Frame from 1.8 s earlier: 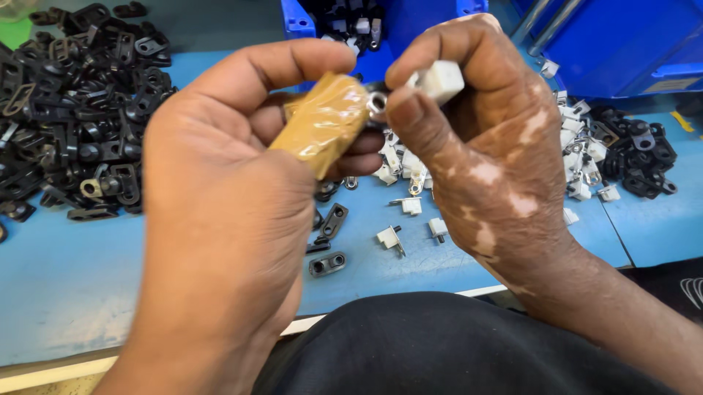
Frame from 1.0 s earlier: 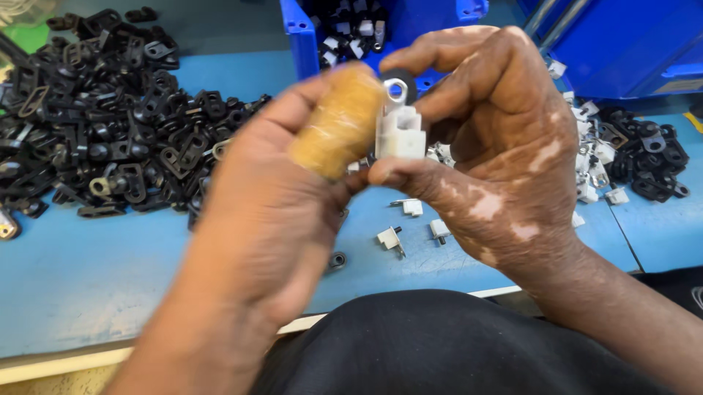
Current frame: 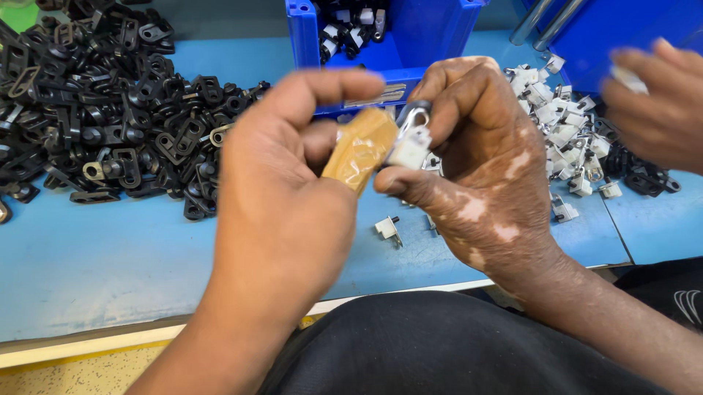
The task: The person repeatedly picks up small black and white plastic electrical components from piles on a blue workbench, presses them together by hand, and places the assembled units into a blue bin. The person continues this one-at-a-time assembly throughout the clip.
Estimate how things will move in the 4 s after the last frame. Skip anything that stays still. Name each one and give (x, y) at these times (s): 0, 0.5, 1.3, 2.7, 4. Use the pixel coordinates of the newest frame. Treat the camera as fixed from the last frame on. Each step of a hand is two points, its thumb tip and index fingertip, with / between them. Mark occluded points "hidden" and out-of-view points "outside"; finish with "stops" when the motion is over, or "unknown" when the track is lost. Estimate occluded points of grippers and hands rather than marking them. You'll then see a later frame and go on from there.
white plastic switch with metal tab: (387, 227) (387, 227) (253, 163) (138, 113) (407, 54)
black oval cover: hidden hidden (233, 199) (186, 142) (374, 93)
left hand: (377, 141)/(379, 82) (320, 246)/(317, 225) (268, 219)/(241, 177) (179, 157)/(163, 114) (360, 88)/(353, 66)
right hand: (404, 197)/(448, 153) (392, 159)/(409, 125) (282, 178)/(275, 149) (230, 112)/(213, 93) (401, 86)/(439, 34)

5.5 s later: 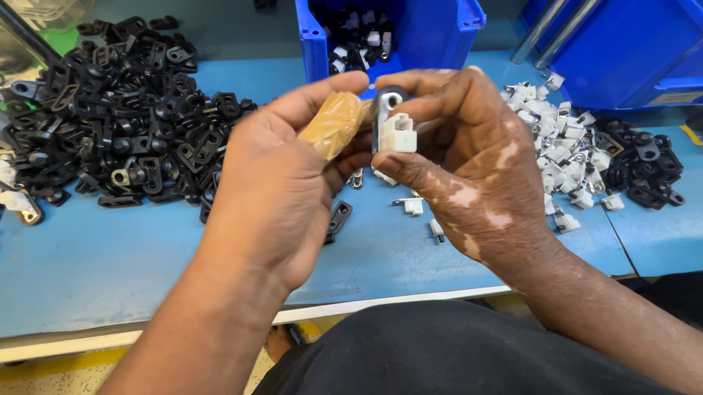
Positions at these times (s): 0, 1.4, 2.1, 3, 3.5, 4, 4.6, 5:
white plastic switch with metal tab: (413, 205) (412, 185) (428, 131) (473, 124) (476, 124) (474, 120) (468, 131) (506, 106)
black oval cover: (339, 216) (343, 182) (410, 171) (400, 138) (428, 144) (456, 164) (443, 166) (466, 139)
left hand: (364, 107)/(376, 70) (357, 189)/(348, 173) (395, 139)/(404, 138) (385, 120)/(401, 123) (412, 139)/(432, 145) (452, 142)/(458, 120) (457, 115)/(454, 101) (448, 135)/(463, 92)
right hand: (393, 169)/(416, 128) (419, 190)/(408, 183) (428, 154)/(428, 131) (490, 115)/(484, 114) (469, 144)/(472, 122) (480, 136)/(469, 125) (470, 138)/(480, 123) (507, 121)/(513, 107)

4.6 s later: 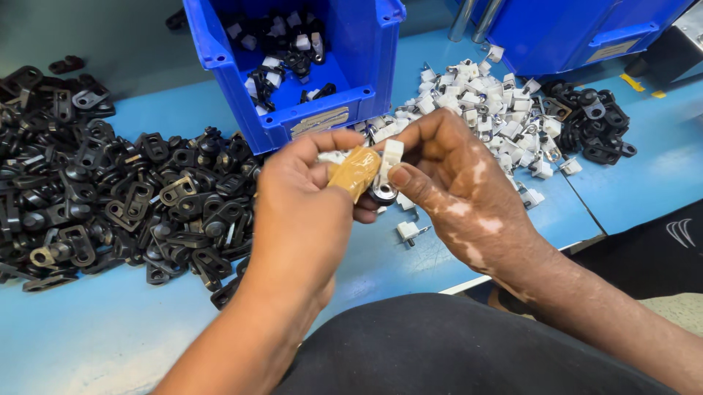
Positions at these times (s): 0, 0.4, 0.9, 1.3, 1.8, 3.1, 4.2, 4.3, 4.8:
white plastic switch with metal tab: (389, 162) (417, 135) (443, 145) (429, 151) (385, 161) hidden hidden hidden hidden
black oval cover: (381, 189) (399, 157) (417, 153) (397, 154) (370, 162) hidden hidden hidden hidden
white plastic switch with metal tab: (408, 230) (408, 230) (408, 230) (408, 230) (408, 230) (399, 232) (389, 177) (384, 176) (375, 165)
black oval cover: hidden hidden hidden hidden hidden (298, 187) (370, 184) (362, 172) (376, 191)
left hand: (371, 150)/(367, 133) (367, 172)/(374, 122) (386, 170)/(387, 134) (384, 155)/(384, 128) (353, 155)/(343, 130) (288, 210)/(305, 180) (346, 174)/(368, 173) (337, 172)/(362, 177) (342, 195)/(354, 155)
right hand: (390, 172)/(402, 149) (419, 154)/(429, 130) (424, 158)/(424, 141) (412, 161)/(411, 146) (376, 184)/(388, 157) (405, 242)/(392, 210) (403, 173)/(402, 149) (401, 178)/(399, 149) (368, 173)/(373, 158)

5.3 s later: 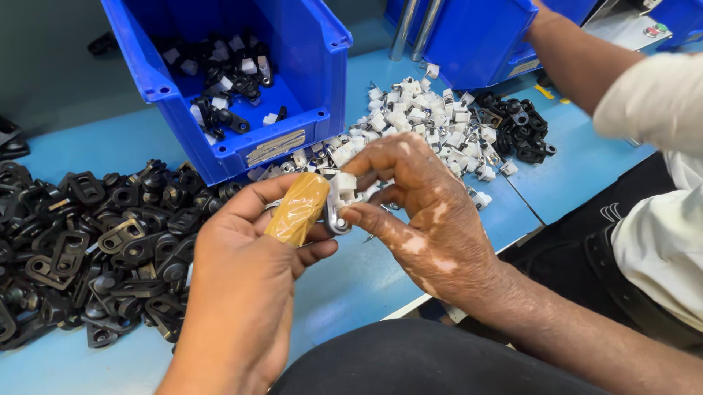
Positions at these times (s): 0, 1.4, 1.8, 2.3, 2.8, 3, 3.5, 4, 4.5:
white plastic switch with metal tab: (343, 192) (365, 154) (377, 143) (390, 144) (388, 154) (409, 142) (422, 155) (414, 139) (348, 149)
black oval cover: (334, 217) (324, 185) (327, 158) (350, 169) (363, 135) (386, 124) (400, 151) (392, 146) (337, 149)
left hand: (310, 216)/(310, 189) (292, 180)/(306, 171) (298, 167)/(291, 138) (333, 171)/(313, 128) (339, 153)/(327, 108) (362, 137)/(356, 105) (371, 151)/(360, 118) (353, 129)/(375, 129) (301, 154)/(315, 139)
right hand: (344, 218)/(349, 176) (346, 178)/(358, 138) (345, 173)/(344, 155) (355, 157)/(354, 144) (372, 183)/(380, 149) (383, 181)/(402, 144) (377, 201)/(423, 151) (386, 185)/(419, 95) (349, 194)/(365, 99)

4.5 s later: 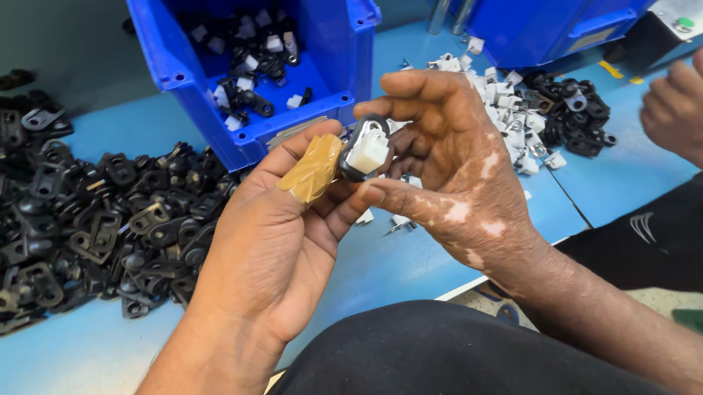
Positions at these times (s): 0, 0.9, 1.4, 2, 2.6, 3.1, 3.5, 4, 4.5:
white plastic switch with metal tab: hidden (344, 245) (353, 223) (349, 192) (334, 205) (334, 172) (325, 197) (299, 177) (271, 185)
black oval cover: hidden hidden (270, 233) (328, 232) (310, 206) (322, 192) (316, 236) (285, 214) (234, 196)
left hand: (317, 149)/(336, 131) (254, 268)/(256, 233) (280, 259)/(264, 228) (300, 225)/(311, 205) (292, 200)/(317, 196) (300, 219)/(294, 151) (297, 191)/(288, 153) (262, 227)/(260, 184) (208, 200)/(211, 169)
right hand: (367, 197)/(393, 88) (360, 234)/(336, 180) (350, 236)/(354, 213) (350, 215)/(348, 157) (352, 221)/(339, 182) (343, 201)/(341, 160) (325, 224)/(347, 168) (293, 220)/(322, 162) (234, 206)/(253, 175)

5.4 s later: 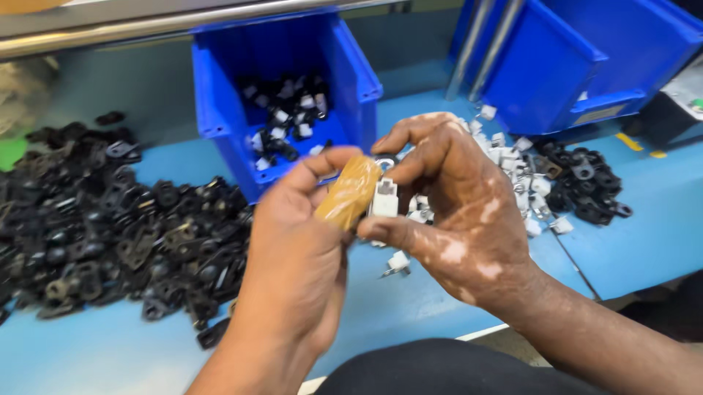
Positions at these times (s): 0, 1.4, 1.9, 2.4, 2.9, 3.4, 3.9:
black oval cover: hidden (253, 224) (298, 254) (301, 250) (280, 255) (284, 250) (266, 237)
white plastic switch with metal tab: hidden hidden hidden hidden (316, 242) (298, 242) hidden
left hand: (378, 145)/(375, 115) (236, 250)/(243, 219) (275, 271)/(281, 236) (279, 265)/(290, 233) (255, 262)/(268, 236) (268, 236)/(288, 227) (238, 220)/(275, 222)
right hand: (352, 216)/(376, 158) (326, 246)/(320, 223) (316, 264)/(313, 241) (325, 248)/(322, 228) (318, 245)/(311, 235) (291, 251)/(296, 227) (300, 234)/(293, 213)

